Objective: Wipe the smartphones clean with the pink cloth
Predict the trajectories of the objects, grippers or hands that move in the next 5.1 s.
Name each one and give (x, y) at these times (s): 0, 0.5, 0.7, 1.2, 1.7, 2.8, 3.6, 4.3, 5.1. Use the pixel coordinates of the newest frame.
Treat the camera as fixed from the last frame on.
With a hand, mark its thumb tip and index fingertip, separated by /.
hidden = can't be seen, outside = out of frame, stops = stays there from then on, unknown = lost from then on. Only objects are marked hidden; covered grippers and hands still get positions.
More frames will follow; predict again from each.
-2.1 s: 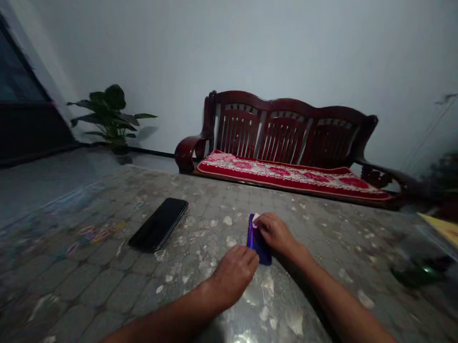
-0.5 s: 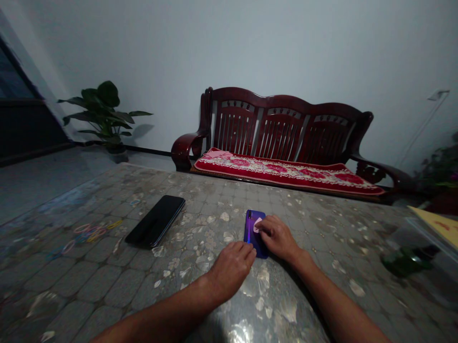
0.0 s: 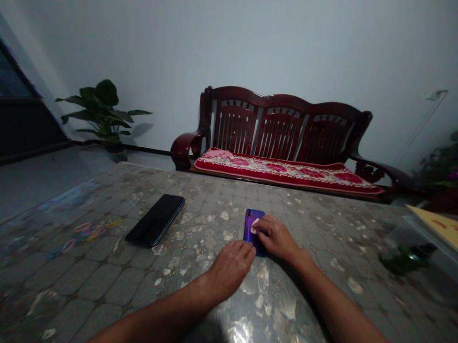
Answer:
small pink cloth: (255, 226) (251, 218) (250, 225) (257, 218) (253, 209) (251, 209) (254, 218) (256, 219) (258, 230)
left hand: (248, 260)/(253, 256) (248, 260)/(253, 256) (249, 260)/(254, 255) (249, 259)/(254, 256) (250, 260)/(255, 257) (250, 260)/(255, 255) (249, 260)/(254, 254) (248, 260)/(254, 254) (250, 257)/(253, 240)
right hand: (261, 232)/(253, 231) (255, 223)/(249, 223) (254, 227)/(248, 227) (260, 219)/(256, 220) (256, 209)/(253, 210) (253, 209)/(251, 214) (257, 220)/(252, 220) (260, 222)/(255, 221) (261, 229)/(257, 231)

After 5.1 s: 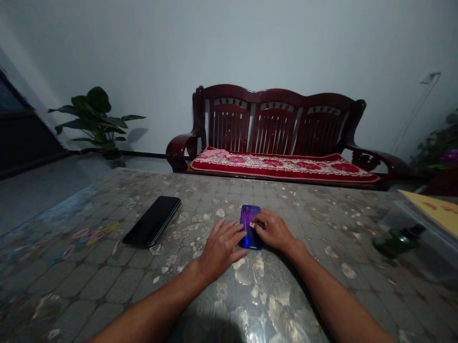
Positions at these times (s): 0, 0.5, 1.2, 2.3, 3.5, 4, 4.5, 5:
small pink cloth: (253, 224) (254, 211) (252, 213) (249, 218) (250, 225) (251, 227) (250, 219) (253, 223)
left hand: (245, 250)/(247, 234) (245, 250)/(246, 229) (245, 252)/(247, 221) stops
right hand: (255, 223)/(252, 225) (256, 213)/(251, 214) (256, 215)/(251, 214) (255, 221)/(249, 221) (254, 224)/(252, 228) (256, 227)/(252, 229) (255, 222)/(250, 223) (258, 224)/(253, 226)

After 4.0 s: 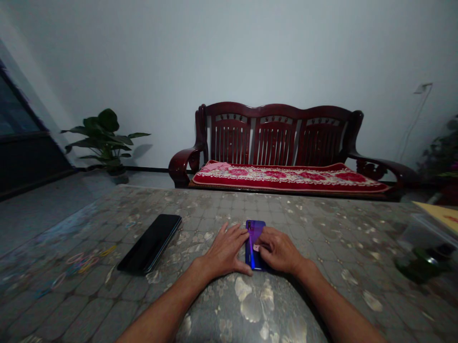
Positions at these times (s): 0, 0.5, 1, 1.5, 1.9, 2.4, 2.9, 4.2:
small pink cloth: (257, 248) (256, 238) (259, 242) (267, 238) (280, 233) (281, 231) (280, 230) (264, 236)
left hand: (252, 274)/(252, 236) (257, 279)/(253, 237) (261, 278)/(255, 236) (244, 265)/(257, 226) (251, 249)/(269, 226) (247, 247)/(262, 227) (252, 255)/(244, 230) (234, 258)/(241, 233)
right hand: (263, 247)/(258, 249) (261, 242)/(255, 243) (265, 244)/(259, 245) (267, 237)/(266, 239) (278, 228)/(276, 227) (278, 225)/(277, 224) (278, 224)/(276, 223) (265, 236)/(264, 239)

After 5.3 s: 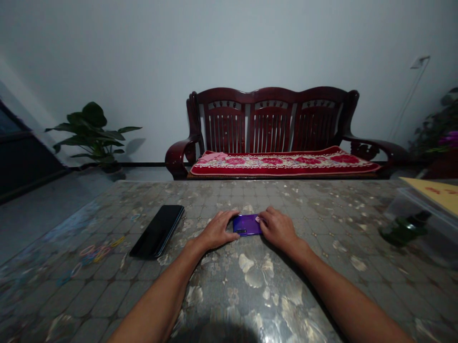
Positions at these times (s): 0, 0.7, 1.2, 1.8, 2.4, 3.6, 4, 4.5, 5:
small pink cloth: (258, 218) (260, 219) (258, 220) (261, 217) (254, 217) (251, 227) (249, 231) (253, 224) (249, 218)
right hand: (260, 220)/(260, 221) (263, 220)/(262, 221) (260, 221)/(259, 222) (263, 218)/(261, 219) (257, 219)/(253, 218) (256, 230)/(253, 231) (255, 234)/(251, 234) (256, 225)/(254, 225) (254, 222)/(247, 220)

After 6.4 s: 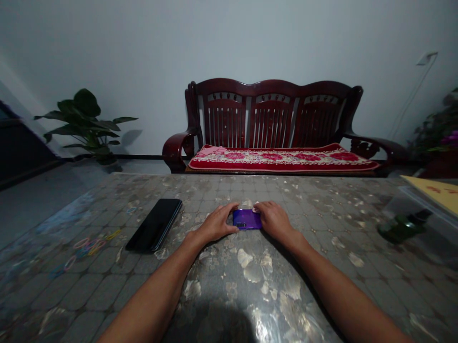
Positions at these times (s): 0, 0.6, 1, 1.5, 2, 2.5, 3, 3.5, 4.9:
small pink cloth: (255, 210) (268, 210) (266, 213) (264, 212) (254, 215) (258, 214) (266, 214) (269, 214) (258, 219)
right hand: (261, 214)/(254, 211) (272, 212)/(269, 212) (271, 216)/(267, 217) (270, 215)/(264, 214) (260, 218)/(254, 217) (264, 218)/(258, 217) (270, 216)/(266, 216) (272, 215)/(270, 215) (263, 220)/(261, 221)

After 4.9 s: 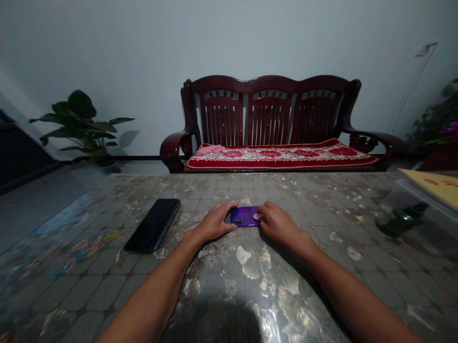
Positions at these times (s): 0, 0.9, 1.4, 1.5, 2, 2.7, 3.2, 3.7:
small pink cloth: (257, 216) (259, 213) (266, 206) (266, 206) (264, 206) (262, 208) (263, 208) (258, 205)
left hand: (234, 227)/(238, 208) (235, 227)/(237, 209) (235, 226)/(235, 205) (236, 225)/(233, 205) (248, 240)/(244, 218) (247, 238)/(247, 222) (249, 241)/(251, 228) (253, 244)/(250, 233)
right hand: (262, 217)/(259, 218) (265, 216)/(260, 215) (271, 210)/(267, 208) (271, 209)/(266, 207) (270, 210)/(262, 209) (267, 211)/(261, 210) (265, 209)/(262, 209) (262, 208)/(256, 207)

